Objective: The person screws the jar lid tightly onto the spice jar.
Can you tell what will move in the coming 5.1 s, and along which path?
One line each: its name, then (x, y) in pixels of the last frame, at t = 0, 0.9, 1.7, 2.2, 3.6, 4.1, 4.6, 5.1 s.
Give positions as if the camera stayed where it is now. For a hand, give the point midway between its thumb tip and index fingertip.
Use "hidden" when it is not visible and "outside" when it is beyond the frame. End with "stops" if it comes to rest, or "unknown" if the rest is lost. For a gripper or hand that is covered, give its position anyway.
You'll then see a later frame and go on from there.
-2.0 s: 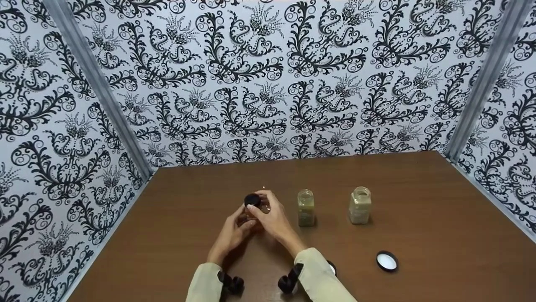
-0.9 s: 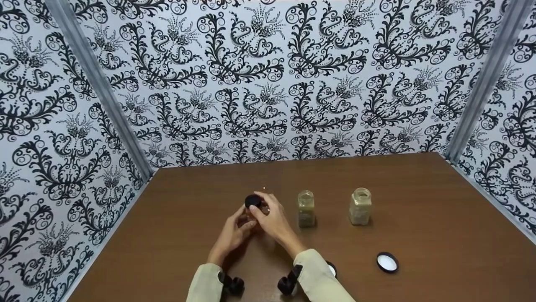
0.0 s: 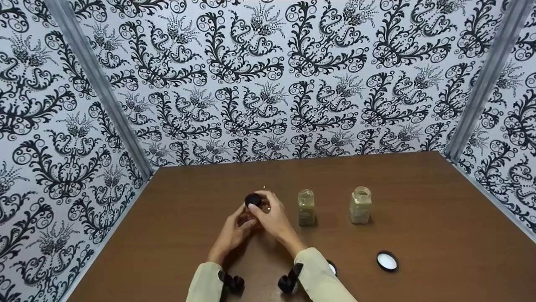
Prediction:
left hand: (254, 212) (255, 212) (254, 212) (255, 212) (255, 212) (249, 217) (250, 227) (270, 230)
right hand: (253, 201) (254, 202) (254, 202) (253, 202) (253, 200) (257, 206) (274, 228) (301, 244)

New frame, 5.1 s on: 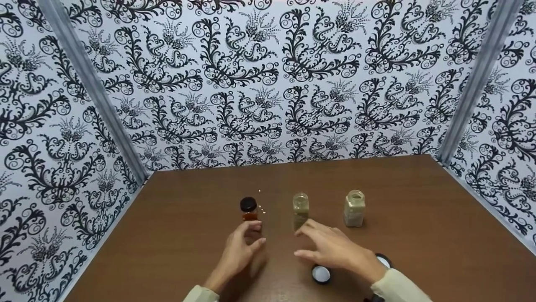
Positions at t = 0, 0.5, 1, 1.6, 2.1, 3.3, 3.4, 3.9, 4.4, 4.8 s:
black jar lid: (321, 273) (321, 273) (321, 273) (318, 262) (312, 235) (309, 205) (309, 199) (305, 195) stops
left hand: (265, 234) (290, 231) (299, 212) (302, 207) stops
right hand: (296, 248) (313, 269) (317, 279) (312, 262) (310, 239) (309, 207) (308, 202) (307, 199) (303, 200) (302, 199)

